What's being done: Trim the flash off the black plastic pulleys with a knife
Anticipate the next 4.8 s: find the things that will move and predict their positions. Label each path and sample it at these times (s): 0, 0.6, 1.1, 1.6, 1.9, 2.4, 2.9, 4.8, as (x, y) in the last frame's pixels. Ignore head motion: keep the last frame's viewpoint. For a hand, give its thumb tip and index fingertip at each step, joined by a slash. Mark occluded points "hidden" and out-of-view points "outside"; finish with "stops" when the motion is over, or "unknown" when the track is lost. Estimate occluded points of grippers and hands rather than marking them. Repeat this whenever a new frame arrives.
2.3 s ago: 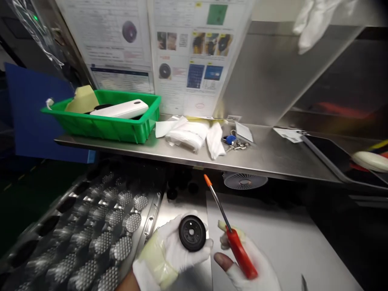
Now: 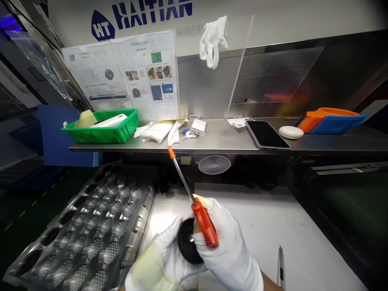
black plastic pulley: (191, 241) (176, 224) (158, 211) (153, 215) (158, 221) (162, 221) (165, 223) (148, 210)
red-handled deburring tool with orange tip: (196, 205) (229, 200) (216, 206) (203, 212) (176, 204) (187, 202) (182, 207) hidden
left hand: (184, 219)/(204, 221) (158, 204)/(174, 199) (146, 200)/(153, 192) (142, 204)/(154, 196) (151, 204)/(164, 199) (154, 207)/(168, 203) (161, 207)/(170, 205) (137, 202)/(141, 191)
right hand: (197, 222)/(196, 220) (223, 216)/(221, 200) unknown

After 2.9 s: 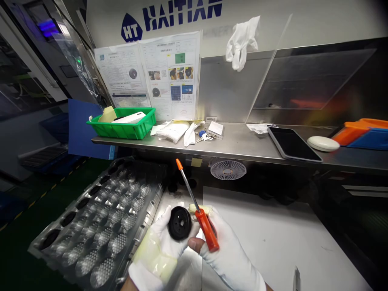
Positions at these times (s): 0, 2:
black plastic pulley: (179, 223) (162, 207)
left hand: (175, 206)/(185, 206) (152, 198)/(156, 188)

